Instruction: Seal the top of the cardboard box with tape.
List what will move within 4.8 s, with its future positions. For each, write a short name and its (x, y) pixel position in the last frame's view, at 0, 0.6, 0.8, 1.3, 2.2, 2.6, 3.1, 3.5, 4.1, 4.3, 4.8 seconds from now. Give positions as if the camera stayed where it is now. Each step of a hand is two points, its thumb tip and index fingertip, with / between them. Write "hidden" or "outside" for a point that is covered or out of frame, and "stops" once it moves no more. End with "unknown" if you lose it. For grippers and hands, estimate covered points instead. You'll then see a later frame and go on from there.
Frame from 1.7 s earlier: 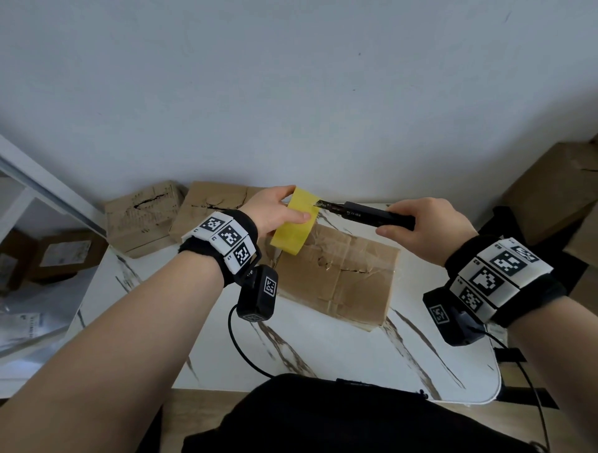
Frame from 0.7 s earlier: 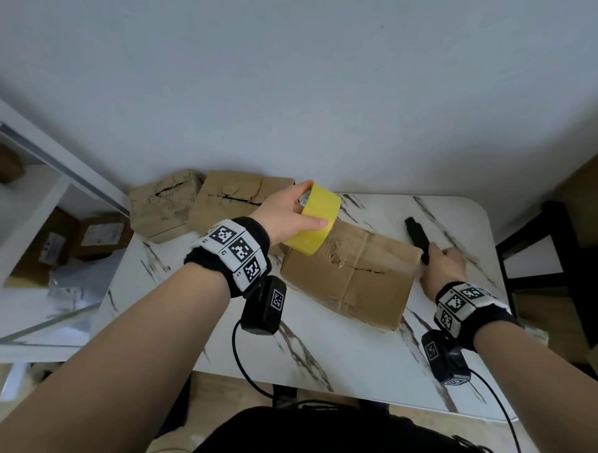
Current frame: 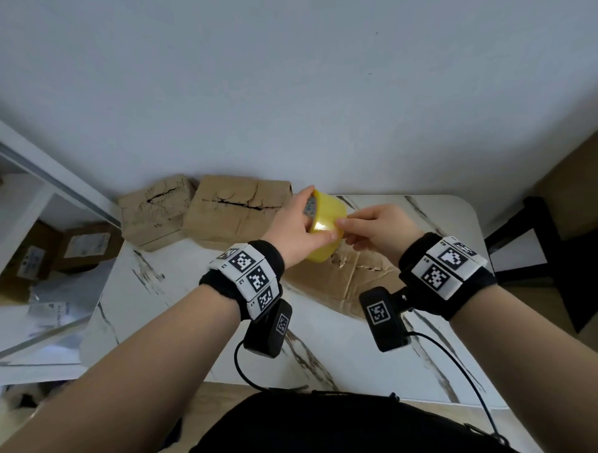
yellow tape roll: (324, 225) (321, 226) (319, 226) (315, 228) (314, 228) (316, 228) (315, 229) (327, 231) (324, 229) (322, 230) (310, 234)
left hand: (339, 235)/(311, 186) (334, 237)/(299, 186) (332, 238)/(296, 187) (328, 242)/(292, 189) (326, 244)/(290, 189) (328, 245)/(294, 188) (340, 253)/(298, 191) (348, 259)/(309, 197) (340, 255)/(310, 200) (339, 255)/(308, 200) (334, 258)/(297, 203)
right hand: (336, 221)/(339, 226) (343, 230)/(333, 231) (330, 222)/(332, 230) (327, 225)/(326, 232) (332, 227)/(326, 232) (330, 229)/(327, 232) (330, 226)/(341, 231) (357, 227)/(360, 245) (356, 236)/(358, 248) (337, 231)/(341, 233) (334, 232)/(331, 236)

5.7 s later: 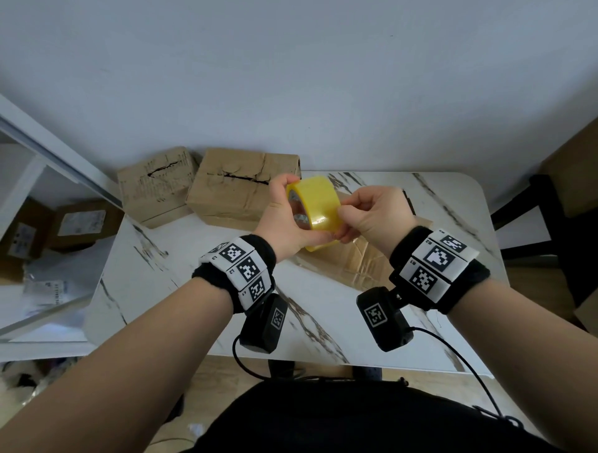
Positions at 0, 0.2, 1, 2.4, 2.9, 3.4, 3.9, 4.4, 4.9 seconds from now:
yellow tape roll: (315, 208) (316, 210) (313, 210) (327, 210) (327, 209) (329, 209) (316, 196) (330, 213) (379, 201)
left hand: (338, 236)/(299, 181) (334, 239)/(297, 184) (332, 237)/(290, 181) (343, 240)/(311, 175) (345, 237)/(309, 174) (345, 239)/(311, 175) (327, 219)/(313, 161) (340, 186)/(332, 191) (350, 151)/(349, 156)
right hand: (339, 213)/(337, 216) (344, 215)/(336, 216) (340, 212)/(335, 218) (354, 203)/(353, 220) (341, 202)/(350, 214) (357, 207)/(357, 216) (339, 202)/(343, 207) (355, 175)/(345, 186) (370, 178)/(385, 205)

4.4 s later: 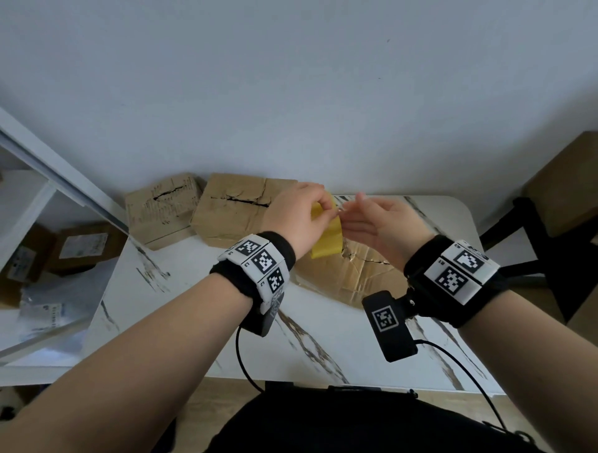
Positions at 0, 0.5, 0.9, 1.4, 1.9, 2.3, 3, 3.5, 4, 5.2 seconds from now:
yellow tape roll: (327, 234) (372, 222) (374, 226) (390, 229) (412, 240) (409, 262) (431, 277) (432, 278) (438, 282) (420, 267)
cardboard box with shipping label: (349, 270) (349, 270) (349, 270) (349, 270) (349, 270) (349, 270) (349, 270) (356, 263) (344, 260) (346, 258)
left hand: (336, 208)/(329, 213) (345, 177)/(344, 182) (329, 163)/(328, 168) (360, 206)/(326, 169) (347, 210)/(343, 222) (334, 225)/(320, 234) (330, 233)/(300, 229) (321, 231)/(291, 227) (323, 228)/(290, 227) (313, 236)/(281, 239)
right hand: (350, 199)/(341, 208) (363, 201)/(378, 225) (378, 207)/(377, 211) (379, 203)/(380, 196) (372, 221)/(387, 218) (390, 231)/(406, 244) (402, 241)/(431, 262) (397, 256)/(443, 265) (422, 256)/(434, 270) (408, 242)/(429, 253)

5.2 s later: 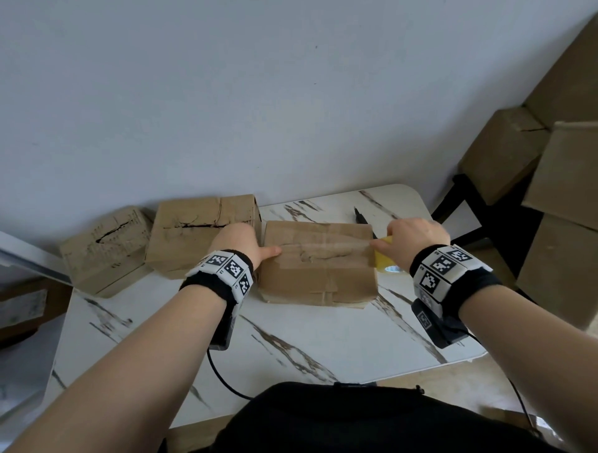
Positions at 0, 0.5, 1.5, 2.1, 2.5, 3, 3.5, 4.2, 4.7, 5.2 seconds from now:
yellow tape roll: (388, 257) (397, 256) (398, 256) (402, 259) (404, 261) (404, 263) (401, 275) (404, 273) (401, 249) (393, 215)
cardboard box with shipping label: (318, 262) (331, 264) (331, 264) (332, 272) (335, 274) (333, 272) (331, 278) (326, 278) (327, 270) (335, 252)
left hand: (281, 248)/(249, 258) (290, 245)/(264, 256) (292, 253)/(254, 235) (292, 268)/(240, 251) (285, 269)/(261, 249) (301, 275)/(265, 270) (377, 310)/(344, 249) (380, 321)/(372, 234) (376, 305)/(365, 224) (364, 277)/(343, 200)
right hand: (372, 235)/(393, 243) (384, 232)/(399, 238) (384, 233)/(400, 238) (383, 239)/(396, 242) (381, 241)/(395, 245) (385, 242)/(396, 245) (382, 251)/(393, 255) (380, 249)/(396, 260) (381, 222)/(394, 233) (364, 182)/(387, 197)

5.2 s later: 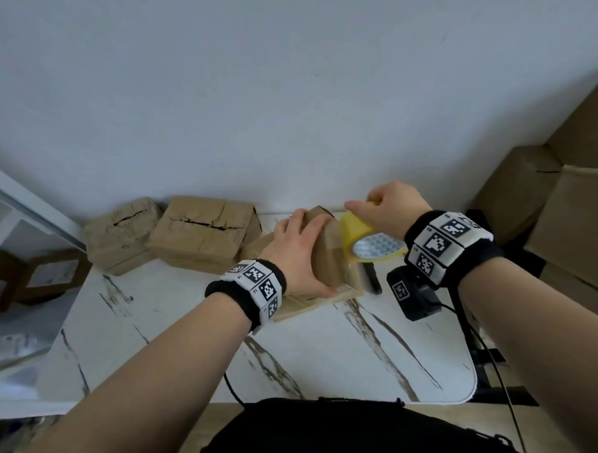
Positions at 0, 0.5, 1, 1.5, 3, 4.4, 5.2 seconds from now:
yellow tape roll: (372, 237) (359, 236) (338, 245) (290, 257) (331, 265) (309, 282) (309, 295)
cardboard box with shipping label: (308, 264) (287, 260) (266, 268) (233, 279) (264, 283) (230, 309) (229, 308)
left hand: (335, 294)/(328, 216) (301, 291)/(282, 210) (269, 306)/(249, 220) (266, 315)/(232, 227) (266, 315)/(250, 233) (203, 372)/(178, 292) (291, 340)/(283, 257)
right hand: (346, 202)/(370, 219) (339, 198)/(357, 213) (306, 229)/(336, 232) (258, 237)/(290, 242) (291, 244)/(334, 252) (276, 275)/(305, 258) (279, 283)/(308, 275)

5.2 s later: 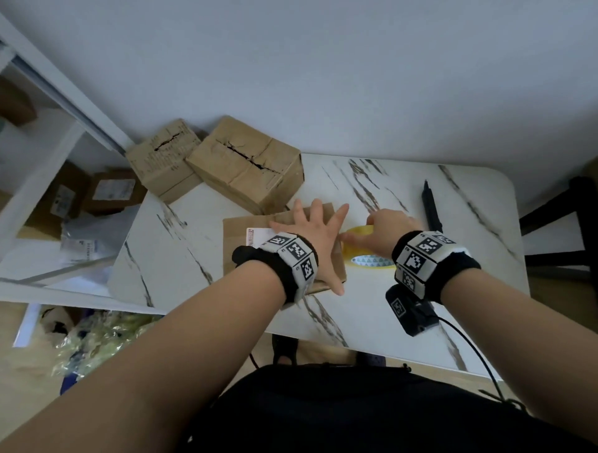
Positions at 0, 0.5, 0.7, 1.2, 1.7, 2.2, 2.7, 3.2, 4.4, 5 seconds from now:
yellow tape roll: (367, 248) (410, 178) (419, 174) (392, 190) (350, 208) (313, 221) (349, 205) (361, 188) (417, 207) (432, 204)
cardboard box with shipping label: (283, 248) (340, 221) (347, 217) (311, 222) (274, 231) (253, 238) (293, 232) (320, 223) (326, 224) (339, 222)
left hand: (344, 290)/(344, 203) (379, 248)/(350, 163) (379, 244)/(354, 157) (315, 257)/(295, 168) (270, 274)/(247, 186) (277, 279)/(248, 173) (321, 255)/(300, 174) (322, 251)/(300, 169) (305, 263)/(297, 185) (305, 267)/(295, 192)
right hand: (338, 231)/(367, 227) (417, 120)/(423, 156) (407, 120)/(446, 146) (367, 155)/(412, 169) (320, 189)/(355, 191) (277, 205)/(311, 205) (310, 173)/(350, 184) (344, 148)/(368, 171) (379, 185)/(428, 195) (399, 180)/(433, 181)

